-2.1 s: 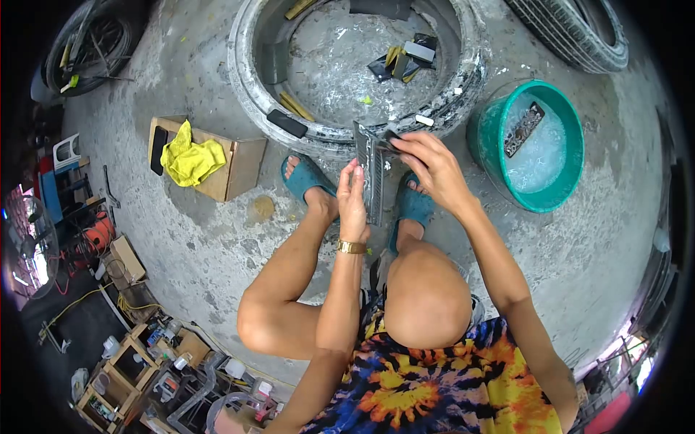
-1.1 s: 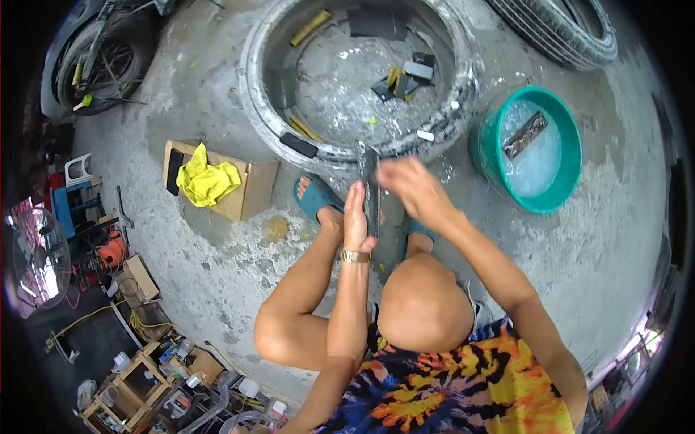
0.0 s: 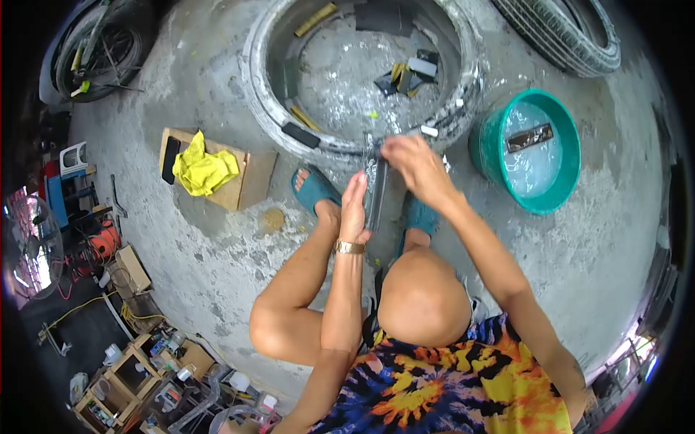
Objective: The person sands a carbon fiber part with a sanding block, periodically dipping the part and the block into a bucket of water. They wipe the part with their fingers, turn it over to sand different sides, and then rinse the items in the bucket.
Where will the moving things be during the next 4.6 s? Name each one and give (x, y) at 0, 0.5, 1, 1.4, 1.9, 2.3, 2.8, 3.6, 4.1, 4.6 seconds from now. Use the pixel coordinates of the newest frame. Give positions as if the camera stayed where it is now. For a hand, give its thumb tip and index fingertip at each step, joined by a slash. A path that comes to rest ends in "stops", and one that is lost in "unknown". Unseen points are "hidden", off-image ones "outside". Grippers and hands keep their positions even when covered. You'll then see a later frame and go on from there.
carbon fiber part: (375, 184) (381, 175) (381, 176) (380, 177) (375, 177) (384, 170) (384, 171) (389, 169) (381, 169) (379, 174)
sanding block with dark sandpaper: (382, 150) (389, 203) (389, 201) (389, 199) (393, 205) (395, 209) (399, 214) (410, 178) (402, 202) (385, 139)
left hand: (363, 173)/(369, 168) (371, 164)/(382, 168) (371, 169)/(383, 172) (369, 166)/(377, 169) (363, 168)/(374, 172) (373, 162)/(381, 173) (372, 159)/(381, 170) (374, 158)/(386, 166) (369, 160)/(382, 162) (367, 166)/(382, 167)
right hand: (395, 157)/(388, 148) (411, 213)/(397, 202) (409, 190)/(400, 179) (406, 210)/(398, 201) (399, 191)/(390, 182) (416, 207)/(404, 194) (413, 224)/(404, 213) (413, 191)/(410, 183) (410, 207)/(403, 194) (395, 149)/(389, 139)

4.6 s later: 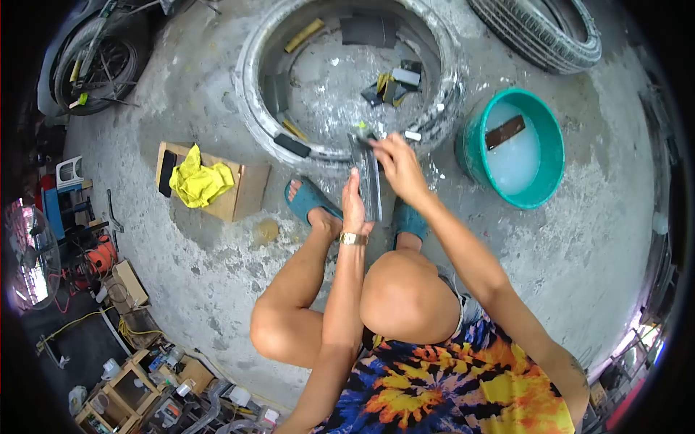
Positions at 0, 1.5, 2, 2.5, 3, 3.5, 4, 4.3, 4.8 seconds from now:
carbon fiber part: (367, 178) (365, 188) (374, 178) (475, 134) (513, 139) (505, 134) (524, 120) (508, 113) (464, 121)
sanding block with dark sandpaper: (370, 143) (369, 158) (355, 164) stops
left hand: (356, 171)/(370, 172) (350, 175)/(362, 175) (355, 161)/(375, 163) (469, 113)/(474, 128) (515, 123)/(518, 128) (503, 118)/(505, 133) (520, 106)/(522, 119) (497, 98)/(507, 110) (447, 101)/(467, 119)
right hand: (381, 153)/(375, 144) (383, 168)/(378, 159) (439, 149)/(444, 136) (496, 122)/(489, 122) (522, 116)/(526, 107) (507, 131)/(500, 133) (507, 184)/(525, 154) (528, 183)/(539, 163) (478, 155)/(476, 146)

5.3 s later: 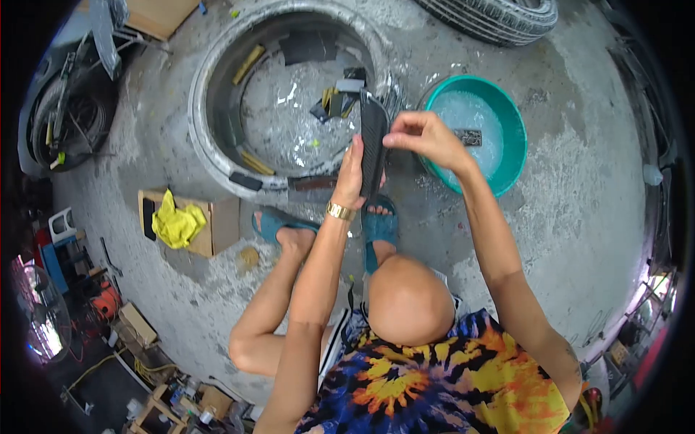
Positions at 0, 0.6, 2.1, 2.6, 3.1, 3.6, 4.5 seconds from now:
carbon fiber part: (372, 145) (336, 143) (308, 163) (303, 166) (288, 200) (319, 271) (329, 277)
left hand: (353, 136)/(381, 150) (315, 138)/(351, 145) (292, 155)/(323, 168) (286, 156)/(316, 163) (293, 198)/(312, 193) (323, 271)/(352, 263) (308, 275)/(334, 269)
right hand: (386, 140)/(396, 145) (363, 222)/(384, 217) (352, 167)/(309, 150) (371, 227)/(333, 228) (409, 215)/(385, 199) (536, 214)/(540, 191) (366, 318)/(372, 291)

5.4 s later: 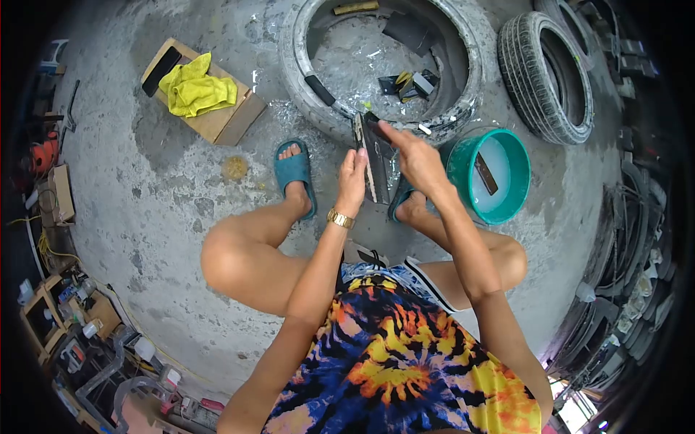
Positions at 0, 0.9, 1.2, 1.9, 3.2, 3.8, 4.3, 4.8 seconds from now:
carbon fiber part: (371, 158) (354, 152) (351, 149) (358, 149) (347, 148) (352, 150) (335, 148) (347, 148)
small sandpaper scrap: hidden (454, 114) (448, 116) (365, 123) (452, 113) hidden hidden hidden
left hand: (363, 149)/(365, 162) (343, 144)/(349, 140) (335, 142)/(338, 139) (345, 141)/(355, 143) (329, 140)/(334, 136) (353, 154)/(335, 140) (341, 145)/(340, 148) (332, 141)/(352, 144)
right hand: (404, 155)/(386, 123) (453, 118)/(455, 110) (450, 117)/(450, 116) (367, 135)/(368, 128) (450, 115)/(450, 113) (375, 146)/(377, 125) (380, 136)/(378, 122) (373, 145)/(373, 123)

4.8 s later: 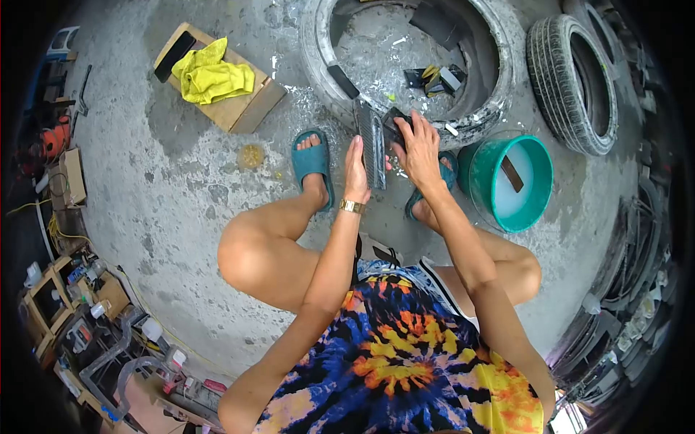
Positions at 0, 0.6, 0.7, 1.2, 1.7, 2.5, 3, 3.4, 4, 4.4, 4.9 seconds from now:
carbon fiber part: (370, 144) (397, 151) (394, 149) (398, 145) (393, 144) stops
sanding block with dark sandpaper: (396, 124) (423, 158) (411, 148) (416, 172) (403, 123) (402, 149) (400, 153) (399, 170) (398, 152) (396, 183) (406, 189)
left hand: (355, 136)/(376, 140) (386, 140)/(398, 140) (385, 139)/(398, 140) (386, 135)/(399, 135) (383, 133)/(394, 146) (381, 126)/(395, 134) (381, 125)/(394, 128) (381, 128)/(392, 133) (381, 128)/(394, 129) (381, 127)/(393, 130) (385, 128)/(400, 132)
right hand: (397, 143)/(399, 120) (427, 165)/(429, 153) (415, 155)/(417, 143) (415, 185)/(414, 175) (412, 136)/(410, 124) (409, 167)/(404, 159) (408, 165)/(405, 156) (407, 178)/(403, 172) (409, 161)/(405, 153) (402, 189)/(399, 178) (409, 177)/(410, 169)

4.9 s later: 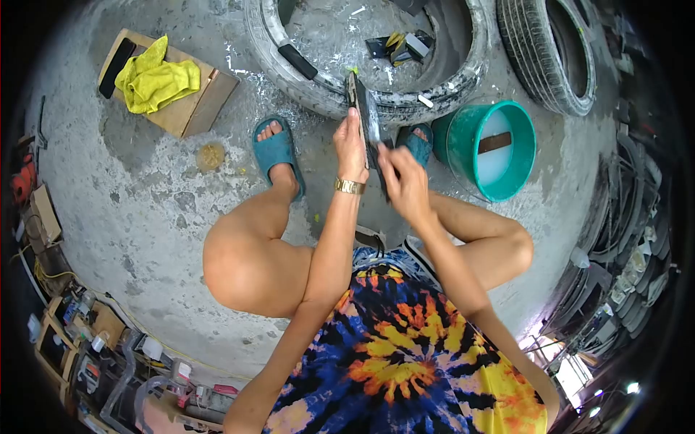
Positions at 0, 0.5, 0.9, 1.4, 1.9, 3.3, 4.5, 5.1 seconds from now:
sanding block with dark sandpaper: (381, 171) (385, 160) (382, 150) (390, 114) (383, 155) (383, 127) (375, 86) (376, 133)
right hand: (383, 160)/(383, 151) (390, 155)/(389, 144) (387, 143)/(386, 129) (384, 110)/(386, 98) (386, 147)/(387, 131) (385, 122)/(389, 108) (373, 97)/(372, 84) (393, 156)/(382, 141)

